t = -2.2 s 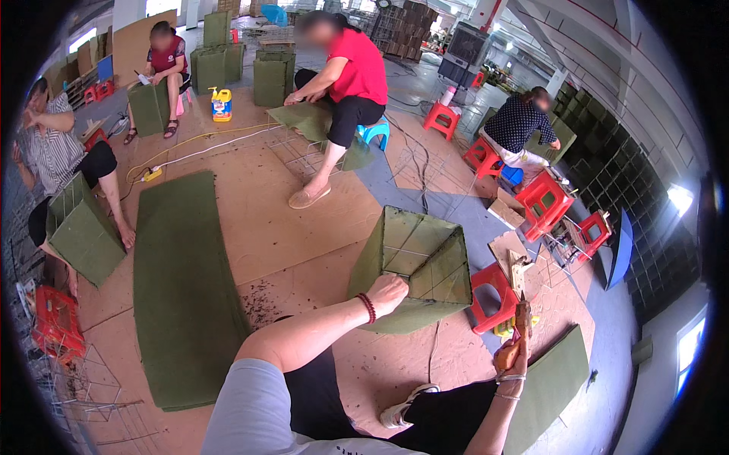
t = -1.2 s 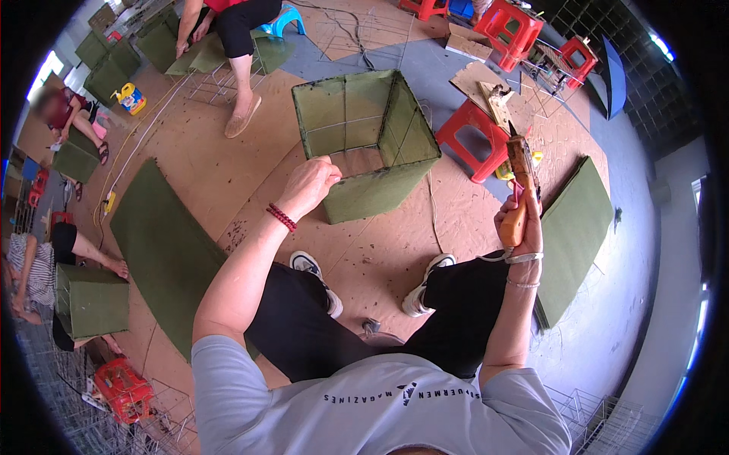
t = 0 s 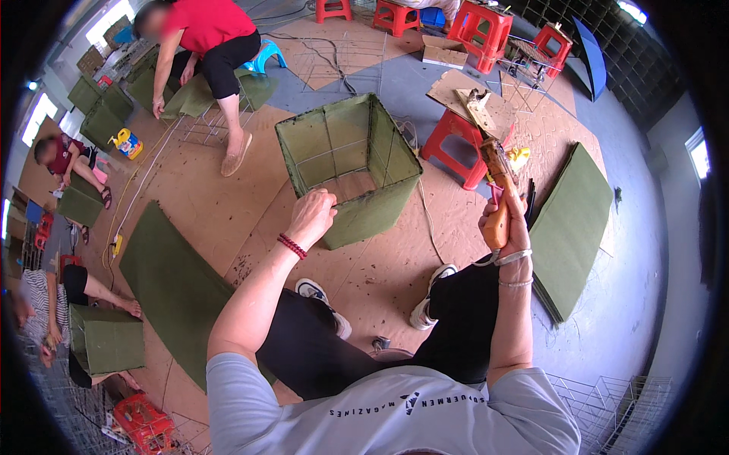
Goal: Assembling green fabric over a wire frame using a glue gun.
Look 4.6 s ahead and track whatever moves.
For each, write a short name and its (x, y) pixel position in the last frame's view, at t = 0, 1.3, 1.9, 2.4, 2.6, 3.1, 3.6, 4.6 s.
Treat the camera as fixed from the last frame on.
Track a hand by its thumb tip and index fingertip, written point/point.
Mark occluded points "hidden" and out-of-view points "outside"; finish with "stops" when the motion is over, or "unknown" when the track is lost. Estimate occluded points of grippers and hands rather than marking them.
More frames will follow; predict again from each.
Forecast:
green fabric-covered wire frame: (349, 167) (351, 161) (350, 159) (341, 169) (343, 171) (348, 156) (353, 184) (361, 257)
orange hot glue gun: (499, 188) (542, 186) (539, 189) (536, 186) (537, 185) (544, 190) (503, 163) (331, 275)
left hand: (333, 213)/(331, 205) (322, 219)/(318, 215) (308, 208)/(307, 208) (346, 106)/(339, 104) (352, 109)/(342, 110) (290, 117)/(285, 121) (294, 206)/(288, 199) (292, 307)/(279, 281)
right hand: (512, 190)/(497, 189) (550, 198)/(538, 195) (545, 205)/(534, 200) (545, 203)/(533, 200) (546, 203)/(533, 199) (551, 207)/(538, 202) (503, 198)/(492, 180) (338, 299)/(334, 297)

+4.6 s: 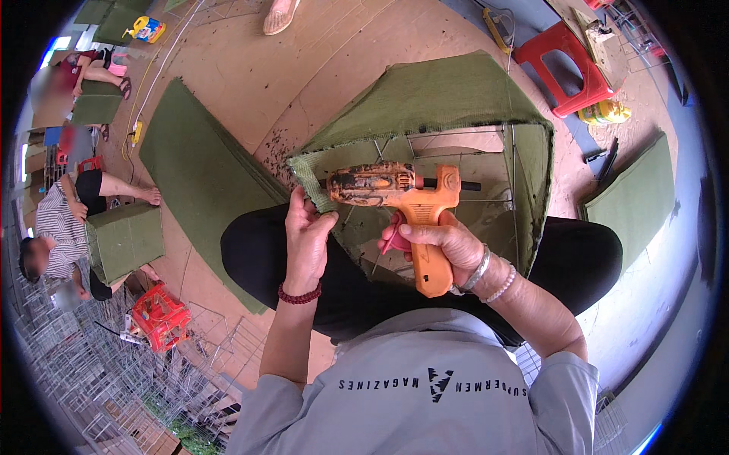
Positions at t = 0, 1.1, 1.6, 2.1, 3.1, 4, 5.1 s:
green fabric-covered wire frame: (439, 165) (439, 152) (429, 124) (428, 97) (487, 59) (538, 106) (541, 114)
orange hot glue gun: (408, 202) (460, 202) (661, 105) (602, 56) (617, 64) stops
left hand: (333, 216)/(320, 178) (340, 202)/(326, 170) (334, 167)/(322, 130) (343, 120)/(329, 93) (391, 41)/(354, 27) (479, 76)/(482, 67) (501, 90)/(498, 86)
right hand: (404, 226)/(395, 217) (435, 237)/(423, 210) (656, 108)/(641, 96) (600, 57)/(599, 64) (477, 117)/(477, 91) (539, 120)/(534, 79) (534, 125)/(524, 108)

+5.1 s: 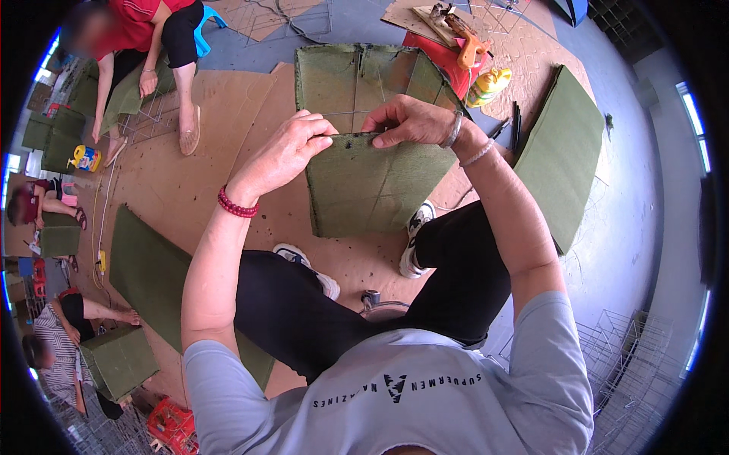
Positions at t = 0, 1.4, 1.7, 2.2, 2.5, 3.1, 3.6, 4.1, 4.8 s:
green fabric-covered wire frame: (376, 136) (383, 136) (371, 125) (371, 105) (372, 108) (368, 126) (361, 134) (358, 137) (376, 134)
orange hot glue gun: (466, 39) (466, 39) (466, 39) (460, 38) (486, 25) (426, 133) (440, 84) (417, 100) (540, 131)
left hand: (328, 141)/(329, 137) (333, 136)/(335, 133) (304, 142)/(304, 137) (303, 154)/(301, 151) (303, 141)/(302, 138) (342, 115)/(345, 115) (344, 121)/(349, 121) (344, 126)/(348, 126) (319, 153)/(321, 149)
right hand: (373, 149)/(364, 140) (369, 136)/(357, 132) (442, 57)/(431, 56) (443, 49)/(465, 52) (474, 41)/(475, 44) (455, 172)/(463, 141) (481, 133)/(482, 94) (461, 142)/(457, 104) (530, 159)/(528, 156)

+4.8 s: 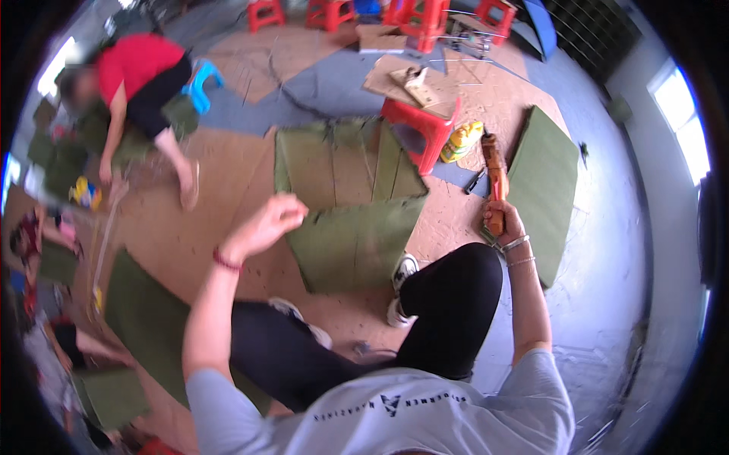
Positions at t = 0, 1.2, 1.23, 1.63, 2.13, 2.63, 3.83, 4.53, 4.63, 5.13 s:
green fabric-covered wire frame: (347, 202) (339, 207) (334, 210) (324, 216) (331, 213) (331, 218) (327, 226) stops
orange hot glue gun: (496, 176) (448, 105) (439, 105) (426, 105) stops
left hand: (300, 221)/(303, 218) (280, 281)/(285, 272) (279, 285)/(282, 275) (277, 289)/(278, 282) (291, 268)/(291, 262) (297, 276)/(298, 272) (294, 294)/(299, 284) (297, 292)/(304, 270) (296, 291)/(301, 269) (287, 287)/(285, 276)
right hand: (491, 203)/(490, 201) (437, 116)/(445, 125) (430, 115)/(441, 125) (425, 119)/(443, 122) (322, 263)/(313, 250) (323, 281)/(327, 267) (320, 290)/(321, 280) (319, 288)/(321, 277) stops

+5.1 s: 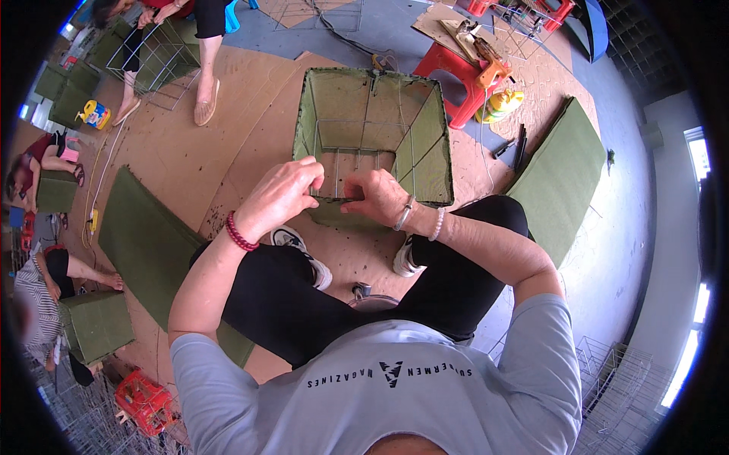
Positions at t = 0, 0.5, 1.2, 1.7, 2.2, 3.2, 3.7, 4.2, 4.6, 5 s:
left hand: (314, 203)/(314, 190) (318, 204)/(322, 193) (319, 203)/(322, 190) (309, 205)/(307, 199) (313, 211)/(308, 204) (316, 216)/(313, 209) (315, 221)/(308, 213) (319, 215)/(309, 210) (305, 143)/(293, 138) (305, 133)/(293, 132)
right hand: (346, 209)/(353, 196) (345, 211)/(351, 198) (345, 209)/(352, 197) (329, 208)/(334, 195) (327, 217)/(330, 203) (334, 220)/(340, 211) (364, 161)/(377, 152) (425, 106)/(440, 114) stops

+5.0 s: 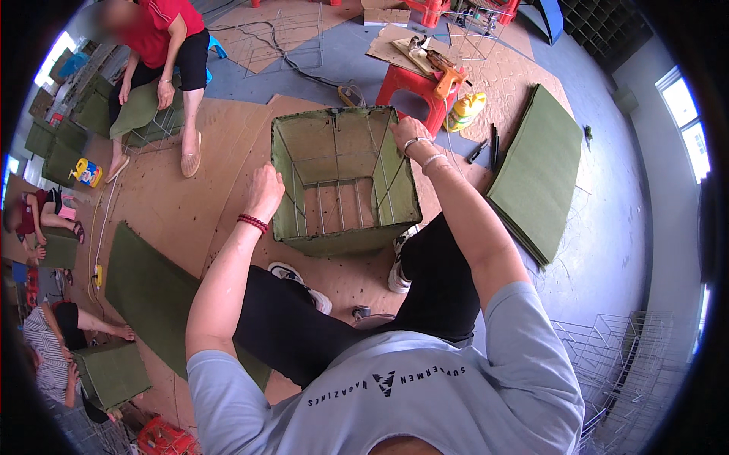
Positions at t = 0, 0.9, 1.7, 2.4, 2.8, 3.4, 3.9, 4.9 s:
green fabric-covered wire frame: (344, 181) (335, 176) (299, 182) (316, 176) (328, 170) (460, 94) (591, 262) (552, 266)
left hand: (281, 174)/(270, 175) (271, 165)/(262, 162) (226, 166)/(221, 164) (242, 161)/(234, 157) (260, 149)/(255, 145) (375, 37)/(375, 30) (578, 210)/(575, 203) (551, 232)/(550, 231)
right hand: (390, 128)/(401, 131) (388, 128)/(397, 138) (391, 132)/(385, 142) (345, 138)/(368, 138) (378, 182)/(398, 167) (523, 111)/(526, 107) (608, 299)/(610, 294) (555, 307)/(555, 304)

